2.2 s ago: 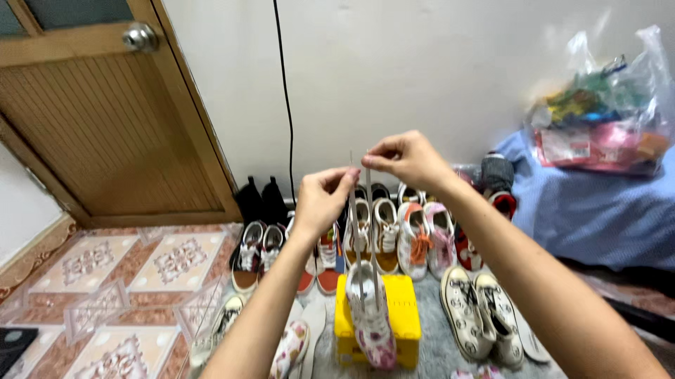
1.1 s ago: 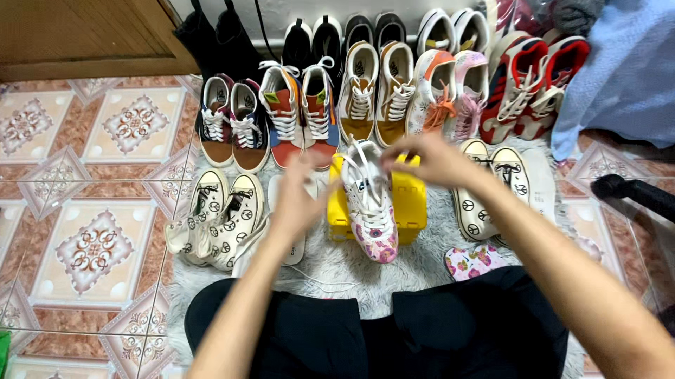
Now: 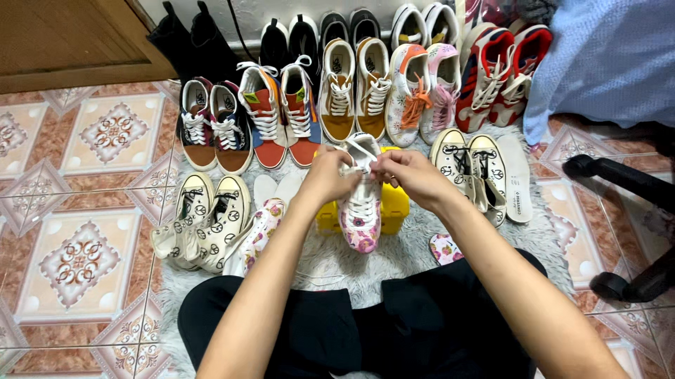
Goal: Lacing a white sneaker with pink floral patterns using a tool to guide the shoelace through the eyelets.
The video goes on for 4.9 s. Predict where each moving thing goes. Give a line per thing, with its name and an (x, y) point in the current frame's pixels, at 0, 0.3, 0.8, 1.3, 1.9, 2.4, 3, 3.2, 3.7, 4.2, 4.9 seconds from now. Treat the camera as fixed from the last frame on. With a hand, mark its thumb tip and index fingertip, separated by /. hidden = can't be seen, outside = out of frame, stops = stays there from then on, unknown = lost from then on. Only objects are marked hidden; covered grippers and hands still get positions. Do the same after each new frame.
white shoelace: (362, 181) (359, 198) (359, 193) (372, 192) (362, 198) (361, 200) (361, 198) (361, 198) (362, 200) (342, 191) (323, 196)
left hand: (358, 178)/(351, 168) (287, 138)/(303, 136) (225, 214)/(214, 223) (359, 174)/(361, 161) (364, 172)/(366, 159) (365, 173)/(365, 167) (363, 173)/(364, 168) (360, 178)/(362, 172) (358, 194)/(357, 195) (293, 149)/(298, 150) (136, 204)/(142, 201)
right hand: (374, 166)/(368, 168) (422, 143)/(415, 141) (501, 138)/(493, 126) (496, 142)/(487, 122) (377, 200)/(374, 191) (372, 197)/(369, 198) (373, 199)/(371, 197) (371, 199)/(369, 193) (371, 198)/(371, 190) (368, 173)/(360, 163) (368, 177)/(359, 165)

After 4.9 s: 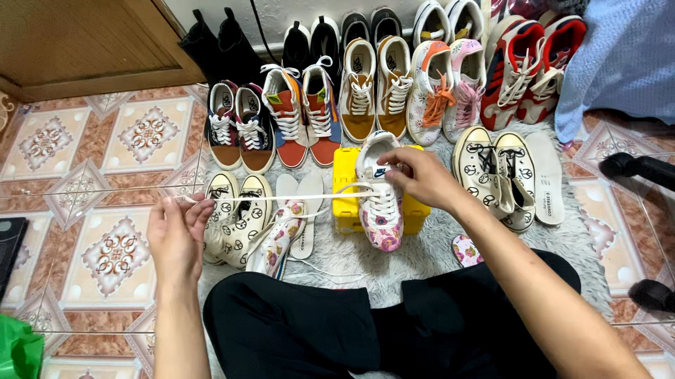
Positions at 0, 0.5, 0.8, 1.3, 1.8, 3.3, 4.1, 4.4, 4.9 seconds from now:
white shoelace: (343, 195) (343, 193) (343, 187) (342, 196) (362, 195) (378, 196) (383, 187) (392, 182) (387, 191)
left hand: (168, 200)/(173, 197) (165, 197)/(174, 197) (166, 192)/(176, 190) (180, 199)/(181, 205) (330, 219)/(330, 210) (368, 187)/(368, 192) (374, 191)/(355, 184) stops
right hand: (388, 176)/(379, 163) (373, 201)/(376, 193) (376, 194)/(381, 197) (383, 171)/(383, 171) (374, 178)/(374, 163) (378, 192)/(373, 185) (406, 181)/(405, 179) (487, 161)/(489, 159) (494, 194)/(488, 183)

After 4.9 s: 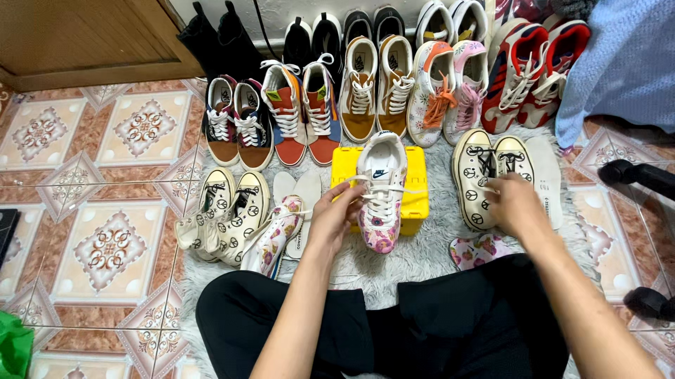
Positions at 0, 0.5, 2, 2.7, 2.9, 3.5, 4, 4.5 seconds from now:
white shoelace: (384, 192) (377, 196) (368, 194) (372, 194) (373, 195) (367, 195) (377, 195) (378, 192)
left hand: (366, 189)/(349, 187) (372, 196)/(351, 177) (356, 187)/(366, 195) (366, 190)/(366, 195) (366, 190)/(366, 194) (380, 204)/(360, 179) (369, 194)/(374, 178) (367, 188)/(373, 171)
right hand: (490, 198)/(485, 186) (384, 192)/(382, 187) (369, 189)/(373, 196) (376, 191)/(369, 183) (374, 190)/(369, 181) (377, 189)/(372, 185) (386, 182)/(383, 180) (394, 178)/(393, 181)

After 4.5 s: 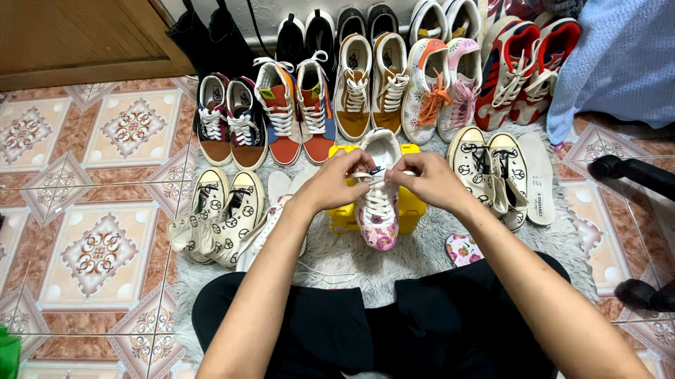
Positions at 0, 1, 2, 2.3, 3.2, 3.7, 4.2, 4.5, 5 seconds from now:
white shoelace: (377, 192) (384, 199) (394, 185) (396, 188) (405, 169) (409, 148) (374, 196) (344, 187) (377, 202)
left hand: (365, 188)/(372, 170) (386, 171)/(386, 169) (380, 189)/(382, 160) (369, 202)/(383, 162) (381, 170)/(381, 172) (399, 157)/(399, 163) (356, 155)/(365, 141) (258, 105)/(257, 94) (379, 181)/(378, 181)
right hand: (393, 177)/(392, 180) (409, 210)/(404, 211) (505, 160)/(484, 158) (526, 166)/(519, 158) (536, 148)/(520, 136) (503, 134)/(488, 124) (370, 145)/(368, 138) (389, 158)/(382, 147) (378, 187)/(374, 183)

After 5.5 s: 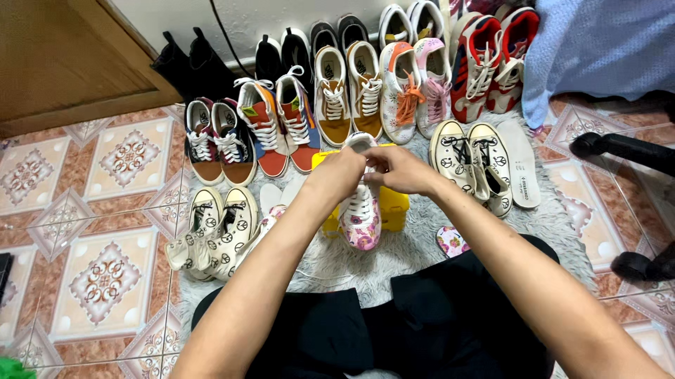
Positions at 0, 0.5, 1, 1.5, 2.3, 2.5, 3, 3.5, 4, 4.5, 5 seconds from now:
left hand: (350, 175)/(355, 175) (352, 182)/(355, 184) (356, 190)/(360, 182) (355, 200)/(358, 184) (356, 202)/(361, 181) (360, 203)/(353, 184) (353, 201)/(342, 189) (340, 200)/(343, 192) (353, 200)/(347, 195) (349, 199)/(347, 198) (344, 200)/(344, 198)
right hand: (361, 179)/(355, 163) (368, 177)/(360, 157) (367, 178)/(359, 160) (368, 178)/(363, 162) (370, 179)/(364, 172) (368, 180)/(365, 168) (348, 175)/(346, 167) (351, 174)/(355, 160) (350, 176)/(354, 162) (360, 197)/(358, 192) (356, 198)/(359, 207)

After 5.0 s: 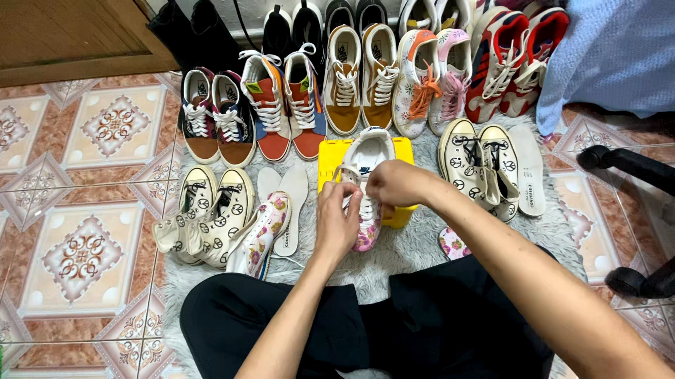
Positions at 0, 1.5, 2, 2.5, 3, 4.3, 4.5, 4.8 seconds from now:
white shoelace: (366, 201) (376, 191) (369, 195) stops
left hand: (357, 194)/(357, 192) (364, 160)/(359, 169) (352, 184)/(361, 171) (352, 207)/(353, 190) (365, 210)/(354, 192) (358, 214)/(353, 194) stops
right hand: (370, 194)/(372, 203) (484, 199)/(496, 201) (449, 199)/(440, 178) (384, 199)/(389, 199) (374, 193)/(371, 189) (375, 189)/(384, 199) (375, 188)/(381, 192) (378, 190)/(373, 191)

